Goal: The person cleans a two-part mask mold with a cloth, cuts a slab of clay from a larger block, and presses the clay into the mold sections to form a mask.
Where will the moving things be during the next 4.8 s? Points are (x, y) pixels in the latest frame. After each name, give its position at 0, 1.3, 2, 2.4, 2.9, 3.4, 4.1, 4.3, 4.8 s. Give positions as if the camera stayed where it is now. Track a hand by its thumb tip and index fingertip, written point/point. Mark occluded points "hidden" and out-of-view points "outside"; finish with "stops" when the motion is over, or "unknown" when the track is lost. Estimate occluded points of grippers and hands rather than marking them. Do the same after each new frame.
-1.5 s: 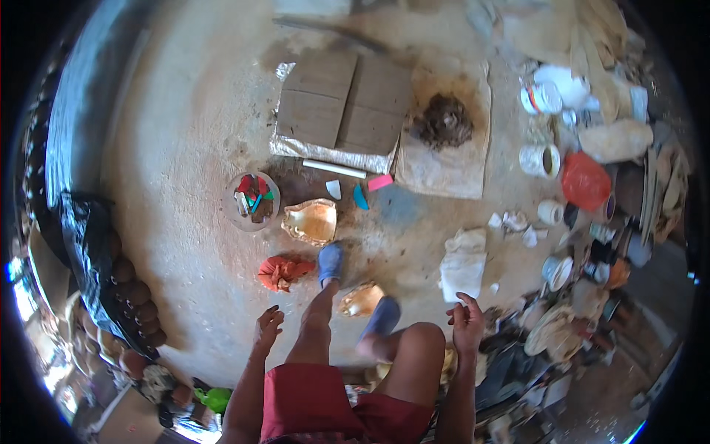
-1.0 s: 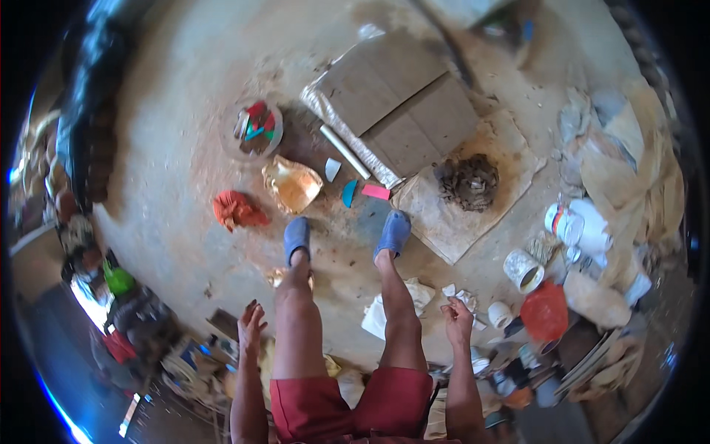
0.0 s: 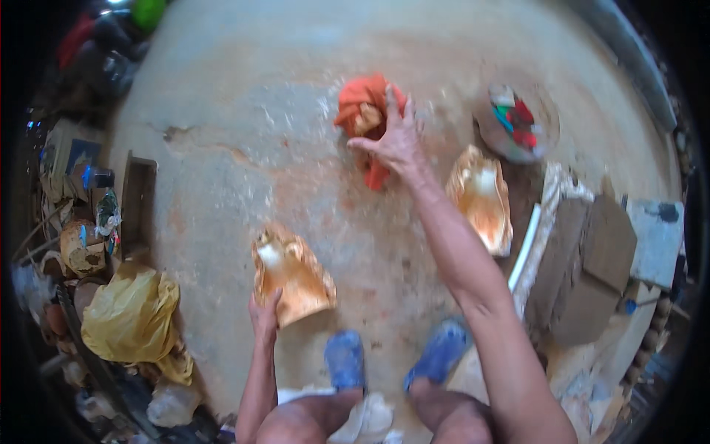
orange cloth pouch: (363, 111) (344, 283) (339, 271) (348, 262) (351, 244) (476, 211) (487, 194) (500, 200) (422, 226)
tan mask mold half: (292, 277) (336, 220) (337, 230) (335, 249) (345, 256) (349, 251) (347, 252) (350, 249) (342, 273)
left hand: (279, 291)/(268, 280) (298, 256)/(320, 243) (303, 257)/(322, 248) (314, 253)/(321, 243) (314, 247)/(322, 240) (330, 260)/(318, 240) (325, 262)/(314, 241) (329, 264)/(318, 239) (313, 240)/(322, 217)
right hand: (357, 136)/(391, 89) (359, 287)/(360, 256) (348, 299)/(343, 277) (346, 282)/(346, 261) (353, 258)/(353, 238) (476, 206)/(489, 191) (495, 186)/(507, 172) (503, 197)/(517, 184) (456, 225)/(469, 201)

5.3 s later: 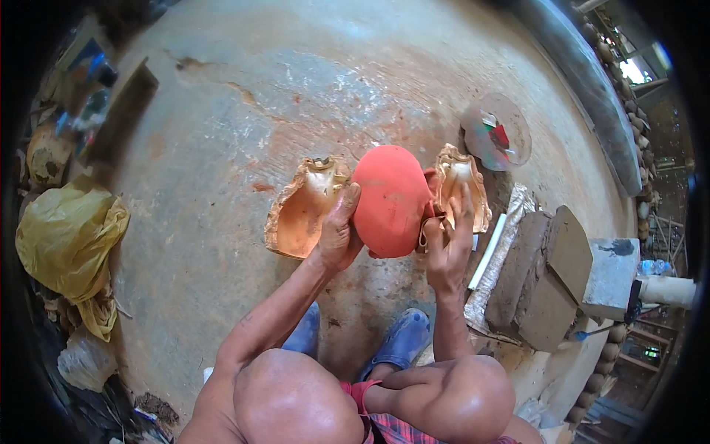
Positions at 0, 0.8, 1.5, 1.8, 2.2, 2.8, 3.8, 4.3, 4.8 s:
orange cloth pouch: (392, 200) (454, 214) (445, 207) (459, 196) (450, 191) (323, 183) (375, 111) stops
tan mask mold half: (303, 208) (303, 208) (303, 208) (303, 208) (303, 208) (327, 237) (268, 197) (253, 197) (244, 173)
tan mask mold half: (460, 185) (460, 185) (460, 185) (460, 185) (460, 185) (460, 185) (460, 185) (453, 193) (447, 197)
left hand: (353, 182)/(384, 174) (395, 230)/(404, 216) (363, 220)/(364, 201) (339, 219)/(338, 199) (292, 193)/(288, 174) (294, 201)/(294, 188) (242, 218)/(234, 193) (228, 227)/(211, 200) (215, 194)/(211, 173)
right hand: (424, 221)/(465, 186) (485, 221)/(496, 201) (449, 204)/(470, 179) (475, 182)/(491, 161) (465, 171)/(471, 152) (318, 191)/(300, 173) (446, 150)/(460, 133) (470, 199)/(488, 194) (465, 208)/(475, 212)

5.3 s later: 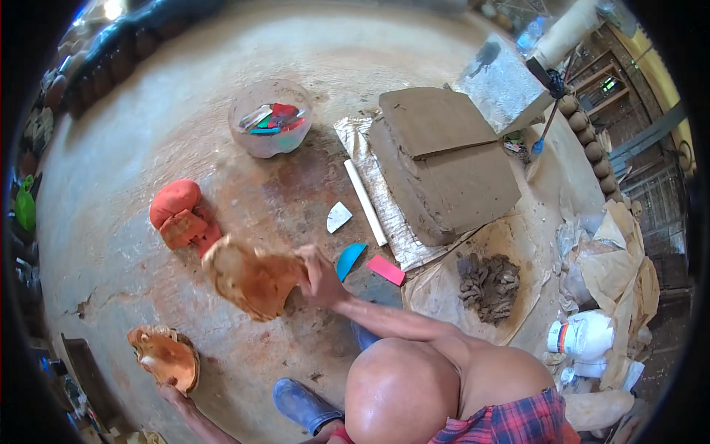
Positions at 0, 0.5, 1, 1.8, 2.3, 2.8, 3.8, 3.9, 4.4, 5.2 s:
tan mask mold half: (165, 357) (173, 349) (188, 350) (181, 349) stops
tan mask mold half: (253, 277) (251, 256) (251, 250) stops
rectangular clay slab: (418, 122) (418, 122) (418, 122) (418, 122) (418, 122) (418, 122) (416, 116) (417, 116) (400, 130) (223, 208)
left hand: (170, 378)/(163, 371) (179, 372)/(170, 365) (174, 363)/(167, 355) (164, 375)/(141, 380) (162, 379)/(137, 384) (159, 374)/(136, 376) (171, 367)/(144, 367) (170, 365)/(143, 364) (241, 291)/(209, 251) (206, 255)/(188, 224)
right hand: (298, 266)/(300, 252) (284, 238)/(290, 225) (336, 187)/(350, 169) (407, 162)/(404, 128) (408, 166)/(398, 128) (411, 151)/(408, 118) (430, 137)/(406, 124) (431, 134)/(407, 119) (419, 102)/(377, 37) (252, 173)/(259, 116)

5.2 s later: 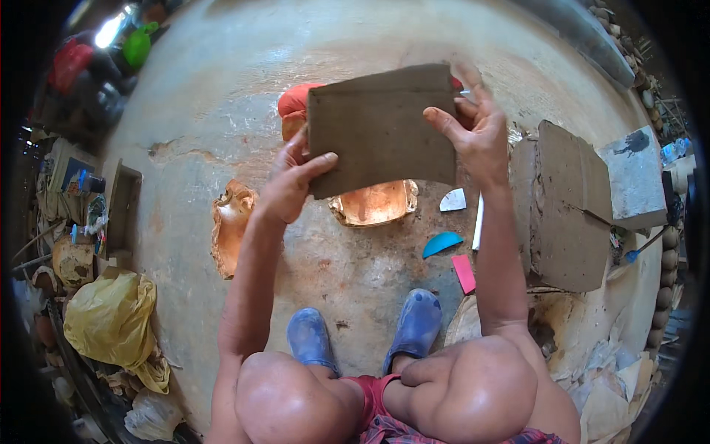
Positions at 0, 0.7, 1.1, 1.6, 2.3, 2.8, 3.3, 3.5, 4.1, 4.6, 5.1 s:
rectangular clay slab: (382, 130) (371, 189) stops
left hand: (337, 161)/(331, 124) (356, 199)/(345, 177) (355, 185)/(331, 151) (354, 186)/(342, 151) (297, 225)/(278, 202) (304, 229)/(276, 193) (302, 230)/(278, 193) (301, 231)/(278, 196) (293, 235)/(270, 203) (300, 237)/(279, 201) (312, 236)/(291, 194)
right hand: (428, 117)/(455, 75) (394, 184)/(402, 165) (393, 174)/(405, 145) (391, 184)/(398, 146) (626, 203)/(629, 218) (620, 199)/(623, 218) (624, 189)/(627, 208) (628, 195)/(633, 211) (611, 202)/(611, 215) (610, 201)/(613, 205) (631, 168)/(633, 172)

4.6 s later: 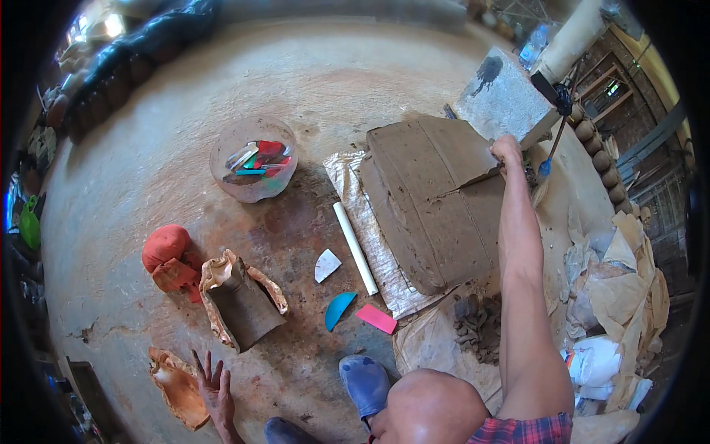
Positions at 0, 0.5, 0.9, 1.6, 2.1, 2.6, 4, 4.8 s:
clay slab with ragged corner: (460, 149) (468, 132) (456, 140) (441, 158) (438, 153) (452, 152) (157, 381) (190, 369)
left hand: (226, 372)/(193, 351) (231, 368)/(196, 343) (275, 341)/(244, 280) (278, 343)/(251, 284) (259, 351)/(226, 302) (258, 361)/(230, 311) (141, 421)/(127, 389) (151, 405)/(146, 384)
right hand: (493, 145)/(499, 145) (494, 103)/(499, 106) (480, 120)/(486, 125) (415, 203)/(413, 166) (425, 199)/(418, 164) (462, 149)/(460, 137) (127, 374)/(127, 351) (181, 363)/(173, 342)

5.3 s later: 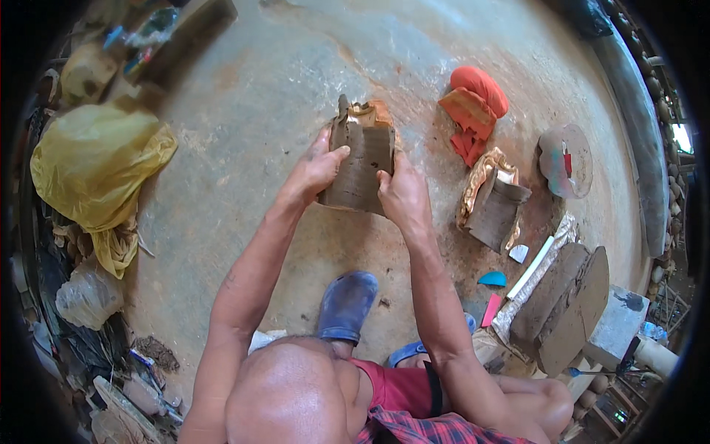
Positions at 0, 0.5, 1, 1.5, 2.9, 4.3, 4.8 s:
tan mask mold half: (366, 124) (366, 124) (373, 135) (368, 135) (397, 182) (394, 202) (407, 208)
clay slab with ragged corner: (358, 164) (360, 166) (362, 170) (356, 170) (383, 219) (393, 219) (408, 221)
left hand: (349, 149)/(340, 124) (340, 149)/(335, 114) (361, 126)/(349, 105) (347, 120)/(334, 102) (366, 194)/(354, 164) (344, 187)/(352, 178) (360, 183)/(368, 174)
right hand: (384, 171)/(395, 160) (383, 177)/(397, 163) (385, 153)/(401, 127) (386, 155)/(398, 128) (409, 196)/(433, 166) (354, 196)/(374, 153) (392, 188)/(403, 145)

